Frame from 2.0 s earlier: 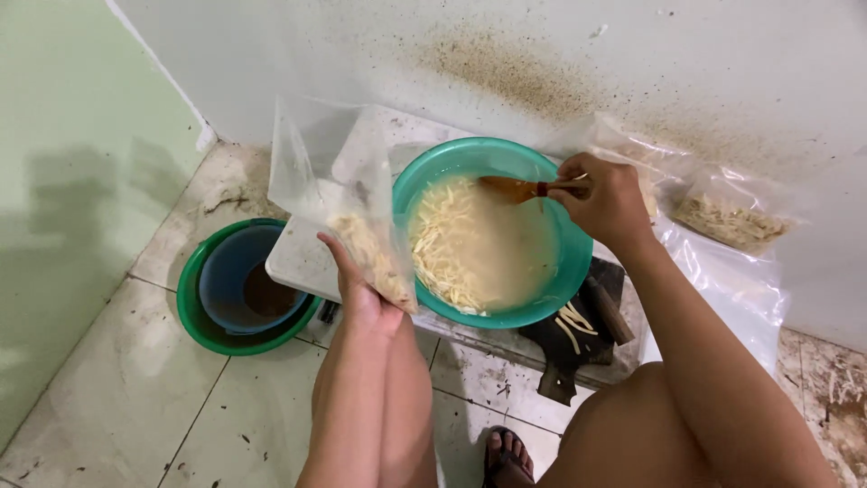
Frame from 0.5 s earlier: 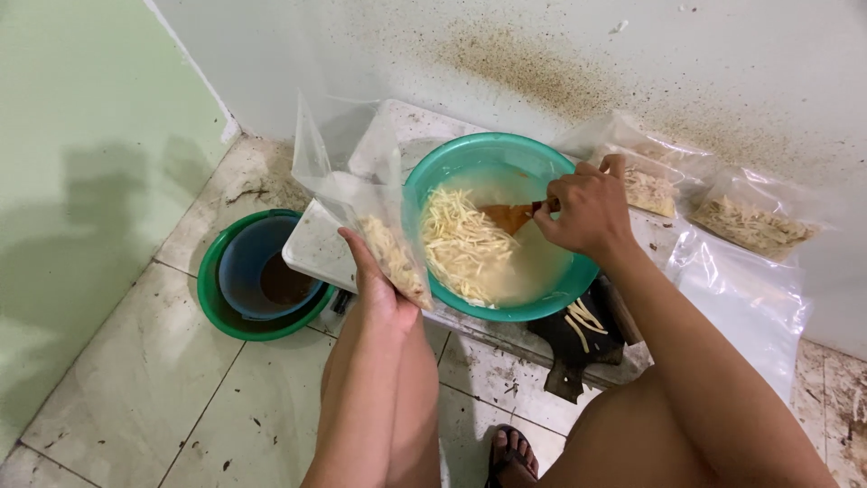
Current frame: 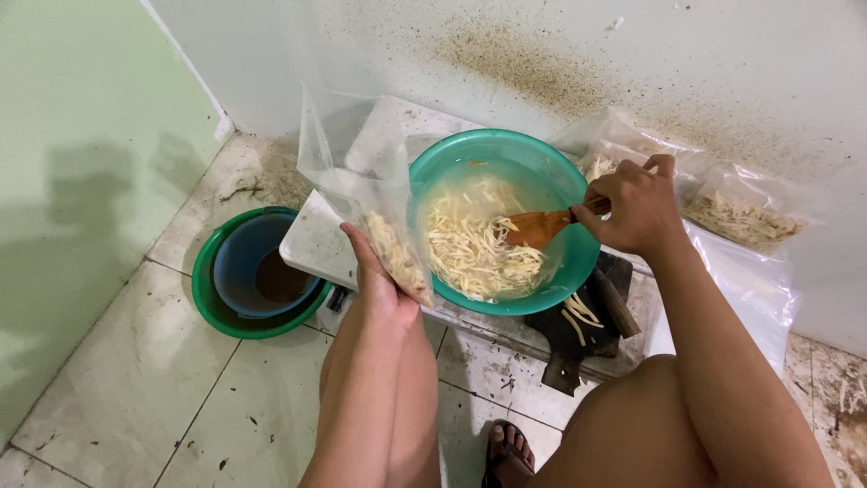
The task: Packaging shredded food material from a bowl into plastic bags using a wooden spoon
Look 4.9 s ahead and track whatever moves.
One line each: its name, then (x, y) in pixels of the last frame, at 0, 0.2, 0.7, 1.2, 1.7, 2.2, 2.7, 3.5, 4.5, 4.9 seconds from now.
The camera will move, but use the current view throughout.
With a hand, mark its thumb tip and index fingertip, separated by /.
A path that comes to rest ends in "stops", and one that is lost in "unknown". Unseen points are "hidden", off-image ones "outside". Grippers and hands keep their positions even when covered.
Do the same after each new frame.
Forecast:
wooden spoon: (555, 222) (561, 208) (549, 206) (531, 219) (559, 188) (539, 227) (547, 228) (532, 246) (558, 208) (566, 205)
clear plastic bag of shredded food: (368, 203) (390, 202) (384, 203) (382, 204) (386, 199) (393, 199) (411, 203) (398, 201) stops
right hand: (582, 207)/(599, 211) (594, 191)/(609, 196) (566, 199)/(581, 201) (553, 215)/(570, 217) (582, 180)/(603, 187) (551, 218)/(572, 219) (568, 216)/(591, 218) (550, 227)/(572, 232) (579, 192)/(601, 195) (596, 193)/(617, 200)

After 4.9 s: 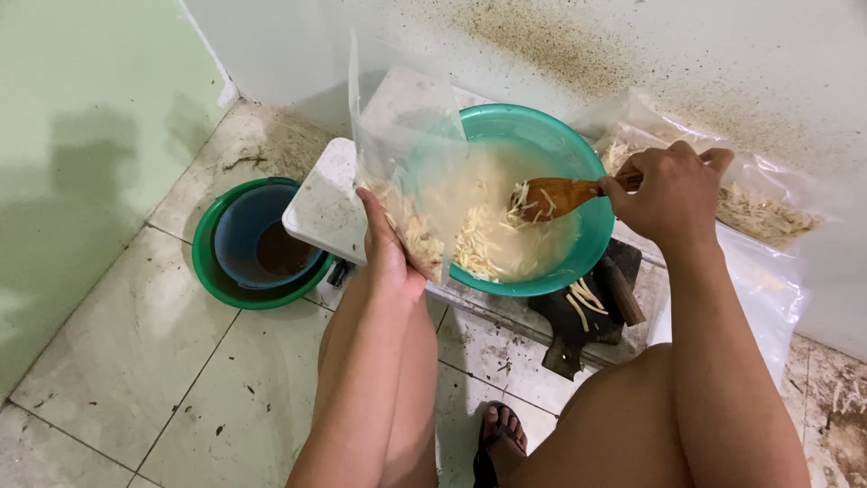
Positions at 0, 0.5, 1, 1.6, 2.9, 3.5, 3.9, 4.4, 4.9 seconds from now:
wooden spoon: (577, 191) (580, 205) (531, 212) (544, 212) (568, 205) (531, 223) (545, 221) (573, 209) (600, 196)
right hand: (610, 180)/(630, 187) (603, 192)/(630, 199) (553, 201)/(569, 205) (562, 196)/(580, 206) (597, 191)/(616, 194) (541, 207)/(567, 205) (567, 202)/(587, 205) (600, 196)/(621, 199) (627, 177)/(658, 189)

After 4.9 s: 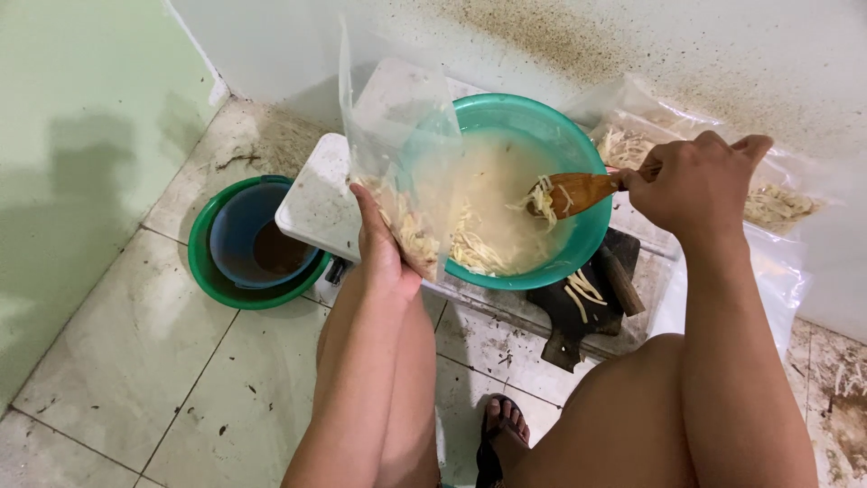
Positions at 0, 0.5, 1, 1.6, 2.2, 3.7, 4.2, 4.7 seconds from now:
wooden spoon: (599, 186) (612, 190) (577, 195) (531, 205) (545, 197) (596, 184) (549, 215) (580, 212)
clear plastic bag of shredded food: (402, 167) (405, 166) (404, 166) (409, 172) (421, 170) (433, 173) (432, 173) (437, 179)
left hand: (351, 193)/(398, 179) (352, 190)/(399, 177) (351, 192)/(395, 183) (351, 186)/(394, 179) (354, 187)/(392, 180) (349, 196)/(381, 190) stops
right hand: (626, 166)/(658, 178) (651, 171)/(672, 184) (605, 177)/(630, 183) (552, 194)/(575, 198) (573, 180)/(592, 185) (623, 174)/(640, 181) (568, 205)/(582, 197) (634, 208)/(617, 199)

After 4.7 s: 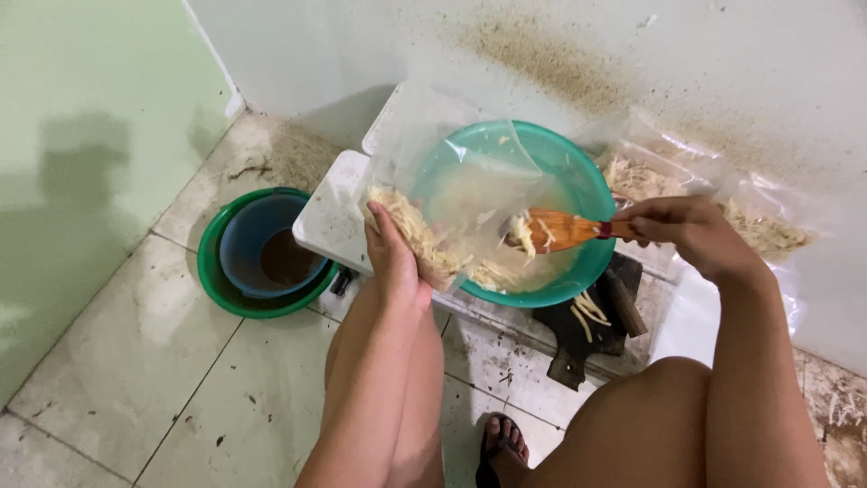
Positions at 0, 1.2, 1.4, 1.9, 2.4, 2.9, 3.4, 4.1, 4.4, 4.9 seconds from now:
wooden spoon: (585, 229) (570, 174) (523, 201) (524, 205) (543, 214) (532, 220) (555, 213) (610, 193) (568, 203) (609, 196)
clear plastic bag of shredded food: (450, 192) (494, 212) (490, 220) (490, 226) (500, 223) (500, 224) (502, 224) stops
left hand: (370, 208)/(397, 201) (396, 236)/(403, 218) (406, 242)/(414, 225) (428, 237)/(425, 214) (424, 243)/(434, 225) (422, 242)/(434, 225) (425, 242)/(433, 223) (429, 240)/(432, 221) (434, 242)/(438, 221) (425, 241)/(425, 220)
right hand: (637, 227)/(621, 217) (628, 138)/(641, 137) (558, 177)/(574, 158) (560, 189)/(577, 169) (581, 215)/(593, 181) (570, 213)/(585, 184) (606, 192)/(623, 172) (700, 157)/(715, 151) (631, 167)/(649, 161) (681, 165)/(697, 158)

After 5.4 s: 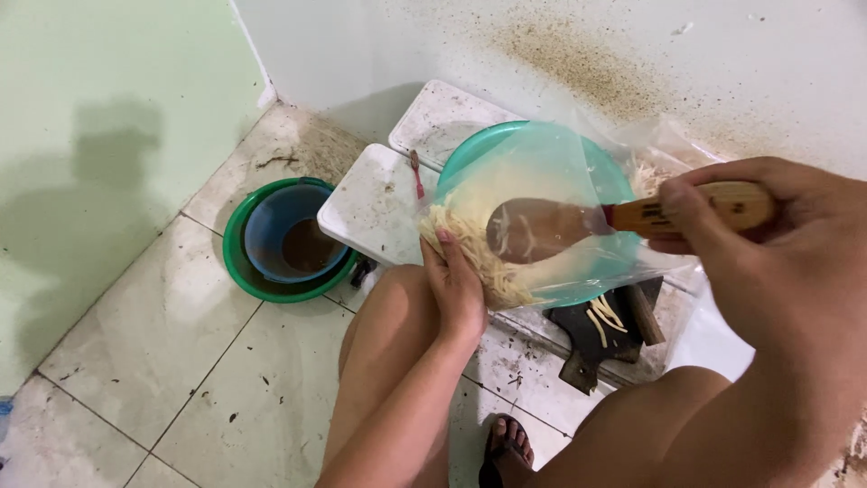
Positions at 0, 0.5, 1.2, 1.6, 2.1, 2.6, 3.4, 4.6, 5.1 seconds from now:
wooden spoon: (612, 220) (645, 225) (609, 235) (771, 163) (679, 202) (640, 221) (618, 221) (602, 222) (599, 223)
clear plastic bag of shredded food: (522, 220) (517, 216) (518, 216) (506, 206) (518, 139) (538, 112) (567, 111) (570, 125) (564, 121)
left hand: (441, 236)/(453, 221) (438, 231)/(440, 216) (441, 229)/(434, 212) (416, 207)/(413, 198) (465, 107)/(442, 95) (499, 76)/(468, 52) (537, 78)/(503, 41) (545, 95)/(511, 59) (538, 86)/(502, 48)
right hand: (671, 189)/(694, 182) (702, 207)/(726, 190) (657, 215)/(668, 192) outside (772, 188)/(756, 191) (708, 196)/(704, 197) (676, 188)/(671, 200) (651, 202)/(645, 207) (642, 207)/(635, 207)

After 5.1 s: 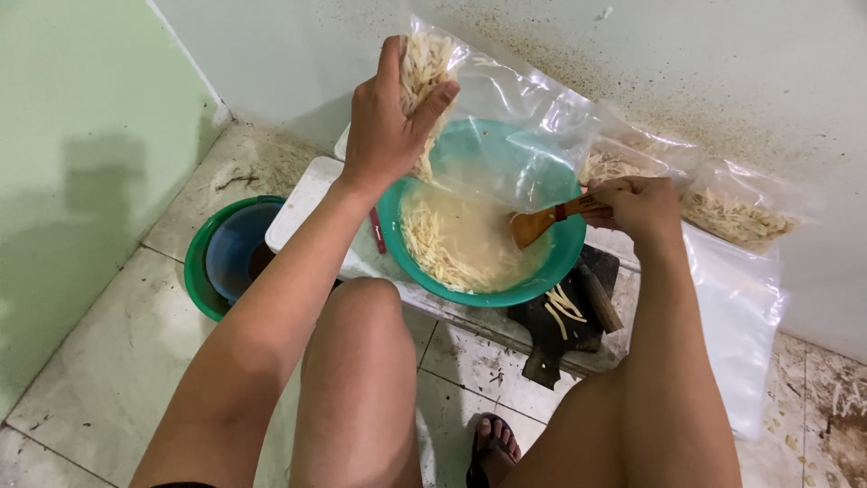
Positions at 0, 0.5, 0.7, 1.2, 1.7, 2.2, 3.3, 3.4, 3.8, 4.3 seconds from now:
wooden spoon: (561, 213) (554, 216) (559, 214) (617, 184) (596, 162) (558, 165) (552, 172) (558, 170) (542, 185) (539, 180)
clear plastic bag of shredded food: (490, 118) (497, 117) (496, 118) (487, 112) (478, 113) (481, 116) (483, 126) (482, 129) (491, 140) (491, 126)
left hand: (457, 85)/(417, 49) (461, 85)/(423, 56) (461, 87)/(425, 60) (454, 81)/(414, 50) (427, 74)/(400, 50) (434, 79)/(409, 57) (415, 94)/(405, 91) (416, 97)/(405, 94) (426, 106)/(418, 101) (445, 86)/(418, 64)
right hand: (601, 192)/(594, 193) (585, 202)/(592, 209) (594, 190)/(599, 197) (674, 156)/(675, 160) (674, 145)/(670, 147) (628, 153)/(624, 151) (622, 156)/(616, 152) (633, 155)/(628, 153) (606, 172)/(603, 164) (600, 180)/(605, 163)

